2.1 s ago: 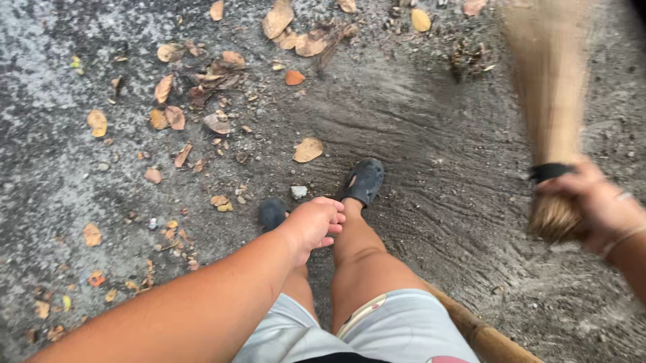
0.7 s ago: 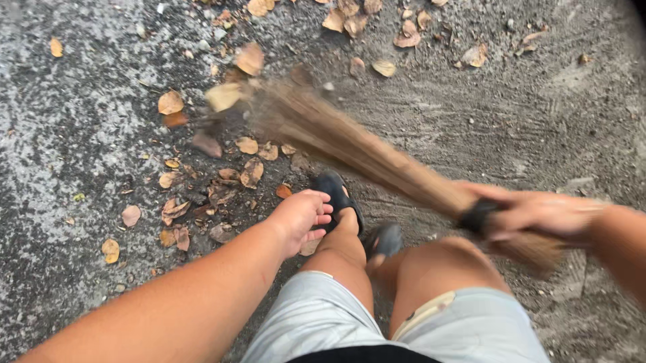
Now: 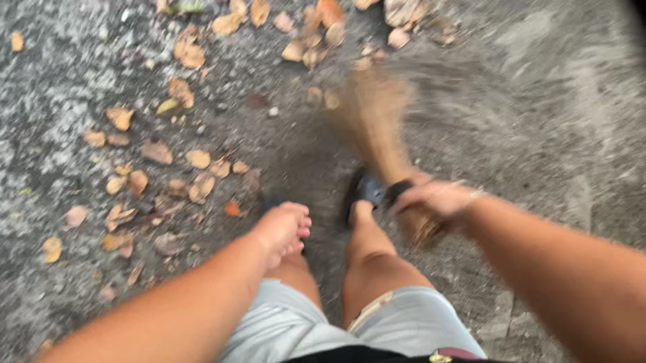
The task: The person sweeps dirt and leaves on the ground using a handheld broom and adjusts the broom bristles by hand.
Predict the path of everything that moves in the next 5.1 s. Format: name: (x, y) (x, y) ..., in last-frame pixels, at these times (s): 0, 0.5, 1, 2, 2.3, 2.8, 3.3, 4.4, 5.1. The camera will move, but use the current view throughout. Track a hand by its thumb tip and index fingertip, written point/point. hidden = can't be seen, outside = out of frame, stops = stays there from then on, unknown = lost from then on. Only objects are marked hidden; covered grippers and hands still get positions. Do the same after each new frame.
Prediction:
stick broom with black band: (386, 151) (527, 104) (387, 128) (514, 7) (419, 4) outside outside outside outside
left hand: (307, 215)/(313, 211) (344, 202)/(347, 200) (354, 174)/(356, 173) (308, 104)/(314, 106) (348, 78)/(350, 80) (430, 18)/(428, 27) (422, 13)/(419, 22) outside outside
right hand: (406, 217)/(387, 211) (530, 176)/(527, 149) (496, 187)/(452, 139) (542, 85)/(555, 54) (477, 57)/(464, 46) outside outside outside outside

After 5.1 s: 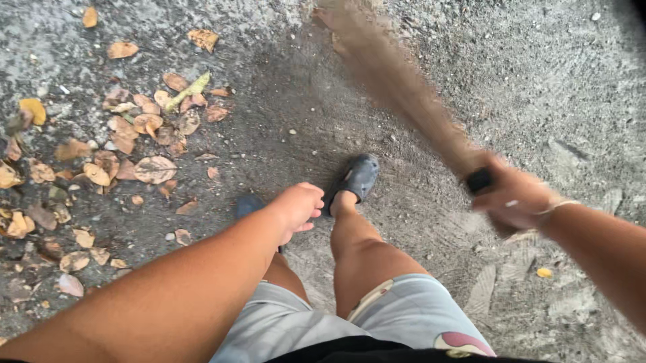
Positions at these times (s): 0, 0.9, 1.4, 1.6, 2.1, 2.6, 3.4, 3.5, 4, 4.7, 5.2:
stick broom with black band: (424, 116) (598, 25) (341, 11) outside outside outside outside outside outside outside outside
left hand: (321, 197)/(324, 194) (332, 85)/(337, 84) (286, 23)/(291, 32) (295, 7)/(299, 16) outside outside outside outside outside outside outside
right hand: (476, 208)/(478, 167) (577, 85)/(583, 53) (444, 57)/(422, 17) (545, 22)/(544, 1) outside outside outside outside outside outside outside

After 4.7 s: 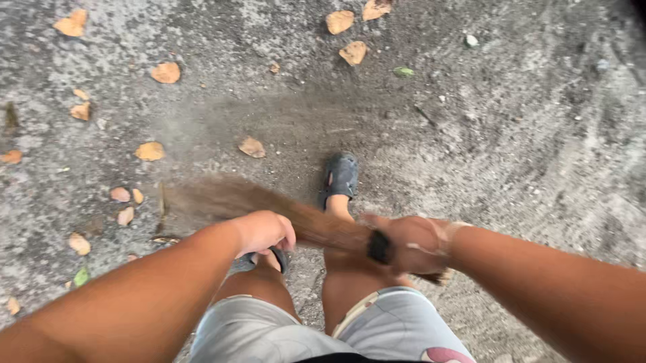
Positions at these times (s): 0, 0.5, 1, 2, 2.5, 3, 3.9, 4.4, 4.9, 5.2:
stick broom with black band: (303, 224) (385, 134) (453, 37) (238, 7) outside outside outside outside outside outside
left hand: (290, 235)/(294, 239) (303, 221)/(308, 220) (317, 181)/(328, 181) (274, 111)/(280, 112) outside outside outside outside outside outside
right hand: (402, 274)/(374, 219) (425, 199)/(428, 175) (455, 111)/(475, 74) (346, 37)/(332, 23) outside outside outside outside outside outside

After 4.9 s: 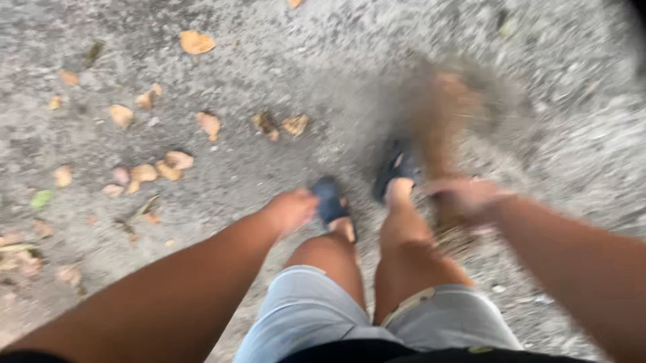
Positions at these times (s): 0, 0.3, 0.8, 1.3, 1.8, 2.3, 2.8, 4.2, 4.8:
stick broom with black band: (442, 151) (386, 122) (546, 68) outside outside outside outside outside outside
left hand: (315, 201)/(314, 212) (354, 151)/(354, 161) (378, 102)/(378, 110) (365, 65)/(368, 76) (264, 41)/(270, 55) (278, 23)/(288, 34) outside outside outside
right hand: (446, 196)/(436, 199) (465, 193)/(451, 138) (522, 100)/(528, 118) (609, 46)/outside outside outside outside outside outside

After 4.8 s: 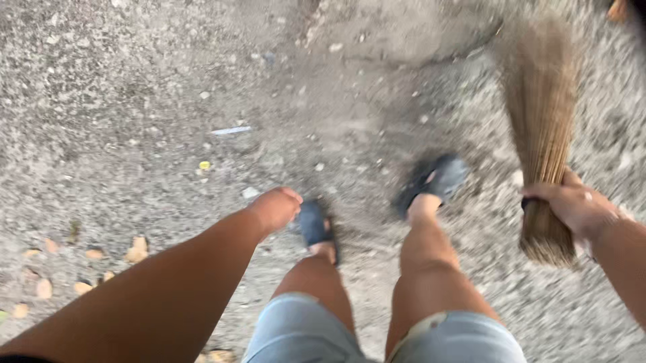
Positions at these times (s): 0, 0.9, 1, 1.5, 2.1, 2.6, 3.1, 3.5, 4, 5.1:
stick broom with black band: (543, 146) outside (614, 46) outside outside outside outside outside outside outside
left hand: (296, 208)/(298, 205) (406, 163)/(406, 162) (408, 155)/(408, 157) (416, 92)/(414, 100) (373, 78)/(373, 82) (526, 24)/(522, 23) (541, 1)/(532, 4) (498, 61)/(492, 55) (447, 58)/(447, 58) (370, 37)/(372, 36)
right hand: (521, 190)/(531, 186) outside/(632, 83) (602, 91)/(600, 88) outside outside outside outside outside outside outside

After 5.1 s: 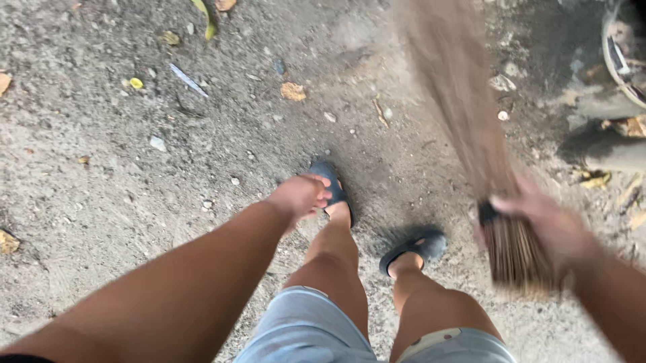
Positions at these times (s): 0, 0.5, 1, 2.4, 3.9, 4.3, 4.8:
stick broom with black band: (479, 146) (272, 150) (480, 133) outside outside outside outside
left hand: (322, 194)/(329, 188) (269, 201)/(276, 196) (275, 205)/(281, 199) (435, 21)/(436, 21) outside outside outside
right hand: (489, 200)/(490, 184) (291, 172)/(292, 185) (459, 138)/(446, 154) outside outside outside outside

